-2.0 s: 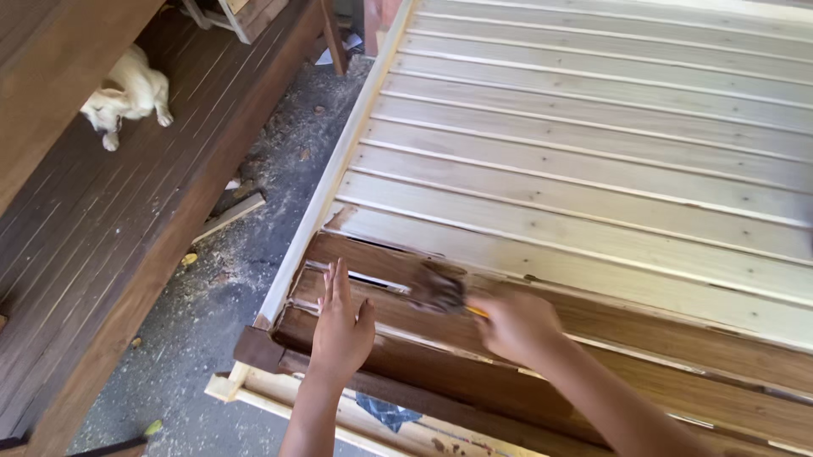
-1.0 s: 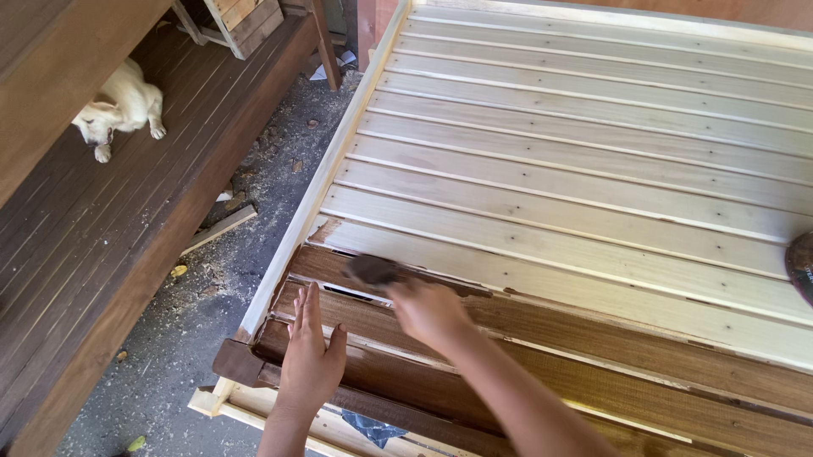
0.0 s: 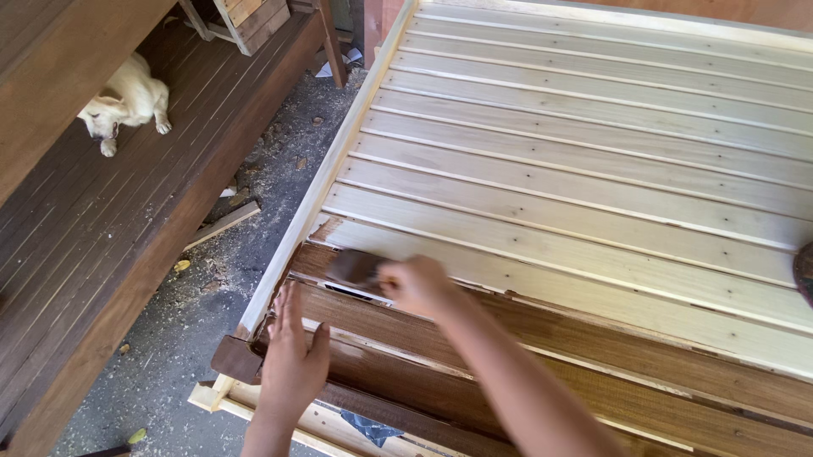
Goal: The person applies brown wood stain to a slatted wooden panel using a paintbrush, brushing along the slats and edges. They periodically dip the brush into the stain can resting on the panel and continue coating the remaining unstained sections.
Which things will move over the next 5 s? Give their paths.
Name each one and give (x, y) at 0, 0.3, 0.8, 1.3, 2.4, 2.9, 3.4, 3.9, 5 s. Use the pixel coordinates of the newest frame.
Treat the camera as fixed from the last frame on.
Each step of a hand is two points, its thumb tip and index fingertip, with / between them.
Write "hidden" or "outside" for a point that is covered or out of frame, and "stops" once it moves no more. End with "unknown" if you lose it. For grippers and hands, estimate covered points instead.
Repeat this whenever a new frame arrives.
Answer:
paintbrush with yellow and black handle: (373, 273) (392, 284) (774, 416) (572, 289) (625, 333) (372, 261) (398, 276) (526, 314) (458, 288)
left hand: (324, 322)/(293, 282) (318, 319)/(290, 280) (377, 312)/(364, 271) (370, 314)/(356, 271) (373, 312)/(351, 269) (308, 314)/(282, 272) (302, 318)/(272, 277) (348, 308)/(321, 267) (335, 313)/(305, 274)
right hand: (390, 288)/(387, 287) (406, 300)/(397, 298) (781, 408)/(784, 412) (598, 286)/(605, 294) (646, 351)/(641, 342) (397, 282)/(388, 279) (432, 282)/(415, 273) (585, 338)/(562, 327) (505, 305)/(482, 291)

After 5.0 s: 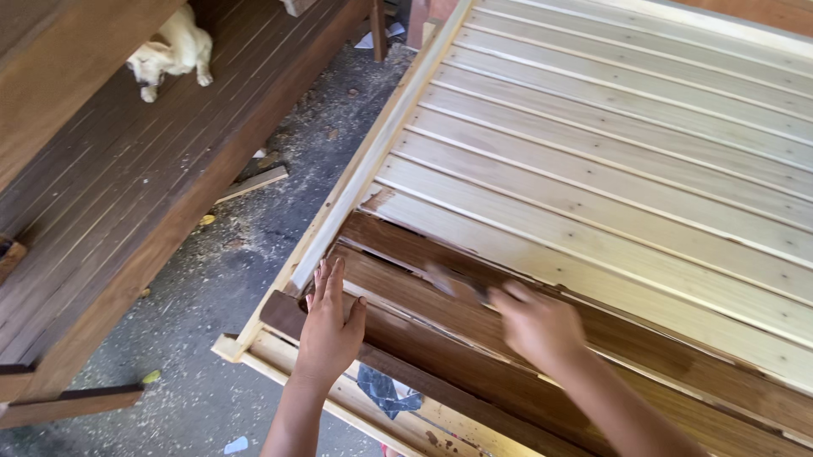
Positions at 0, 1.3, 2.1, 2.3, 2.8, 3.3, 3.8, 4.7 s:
paintbrush with yellow and black handle: (475, 292) (347, 306) (343, 285) (340, 275) (340, 289) (349, 291) (371, 273) (364, 246)
left hand: (359, 300)/(336, 259) (292, 308)/(267, 270) (277, 309)/(257, 275) (269, 313)/(247, 281) (274, 317)/(254, 283) (282, 320)/(263, 287) (293, 321)/(272, 289) (272, 301)/(250, 271)
right hand: (518, 315)/(497, 298) (371, 321)/(369, 315) (369, 278)/(361, 284) (359, 279)/(353, 273) (362, 298)/(355, 289) (377, 298)/(367, 294) (385, 287)/(382, 286) (383, 260)/(381, 259)

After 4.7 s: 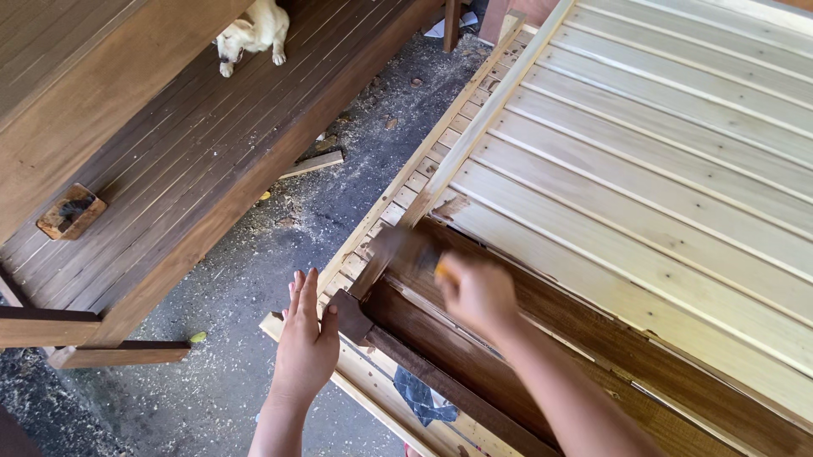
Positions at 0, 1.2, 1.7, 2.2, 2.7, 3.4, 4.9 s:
paintbrush with yellow and black handle: (426, 259) (493, 207) (432, 294) (505, 175) (480, 210) (456, 229) (418, 283)
left hand: (330, 306)/(312, 271) (355, 305)/(340, 267) (359, 300)/(345, 263) (385, 270)/(372, 231) (384, 260)/(370, 225) (382, 250)/(367, 216) (349, 270)/(330, 235)
right hand: (444, 277)/(442, 276) (500, 226)/(505, 218) (454, 311)/(450, 301) (505, 186)/(509, 180) (498, 219)/(495, 216) (471, 249)/(466, 261) (435, 296)/(444, 296)

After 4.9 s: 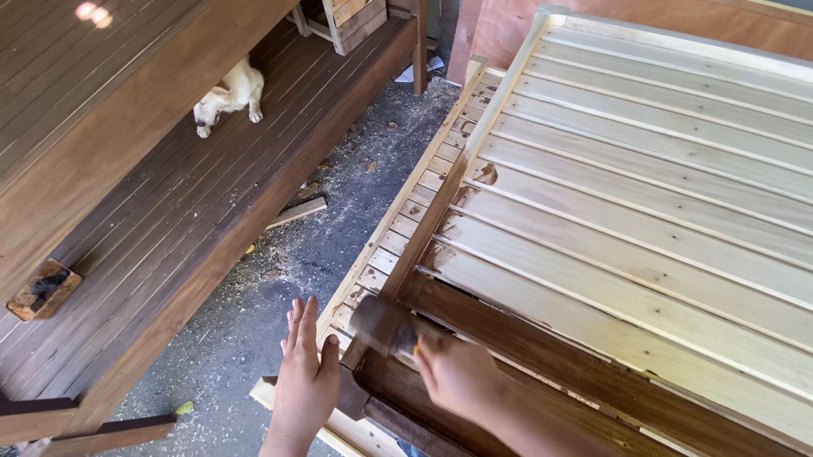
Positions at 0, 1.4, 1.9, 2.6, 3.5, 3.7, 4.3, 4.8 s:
paintbrush with yellow and black handle: (404, 338) (403, 373) (403, 354) (390, 366) (399, 367) (398, 356) (408, 364) (400, 383)
left hand: (330, 336)/(308, 300) (335, 368)/(314, 332) (336, 373)/(314, 335) (352, 365)/(335, 324) (360, 405)/(290, 359) (365, 411)/(295, 348) (361, 404)/(304, 346) (354, 411)/(296, 347)
right hand: (422, 351)/(431, 348) (429, 391)/(435, 379) (423, 387)/(425, 400) (424, 380)/(426, 388) (423, 377)/(436, 389) (425, 369)/(440, 377) (431, 361)/(439, 369) (416, 398)/(427, 398)

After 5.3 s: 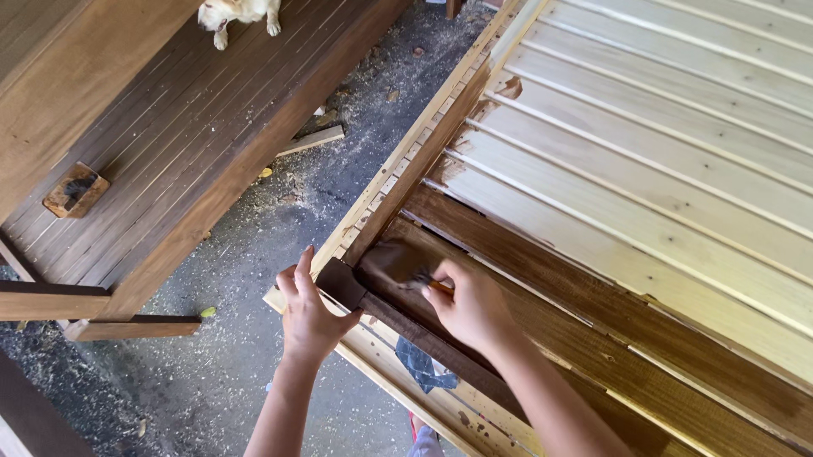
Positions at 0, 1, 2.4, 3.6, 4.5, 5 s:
paintbrush with yellow and black handle: (418, 278) (456, 310) (459, 289) (428, 281) (500, 338) (450, 307)
left hand: (359, 316)/(305, 249) (346, 325)/(311, 245) (357, 305)/(333, 248) (413, 317)/(396, 262) (383, 333)/(365, 285) (351, 326)/(336, 277)
right hand: (424, 297)/(433, 294) (467, 329)/(469, 328) (503, 320)/(476, 309) (460, 308)/(437, 290) (518, 360)/(517, 354) (473, 324)/(472, 321)

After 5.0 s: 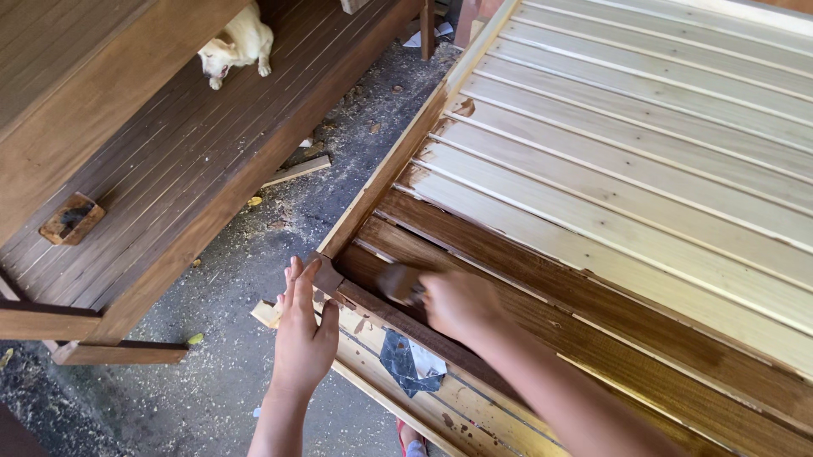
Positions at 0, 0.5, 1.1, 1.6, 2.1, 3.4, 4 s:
paintbrush with yellow and black handle: (417, 291) outside (447, 272) (402, 237) (424, 210) (582, 336) outside
left hand: (328, 304)/(314, 262) (398, 280)/(393, 236) (363, 267)/(353, 225) (340, 261)/(330, 218) (345, 260)/(339, 218) (435, 283)/(433, 239) (539, 353)/(544, 302)
right hand: (438, 304)/(437, 303) outside (464, 290)/(460, 274) (423, 227)/(420, 240) (443, 206)/(436, 215) (607, 332)/(613, 347) outside

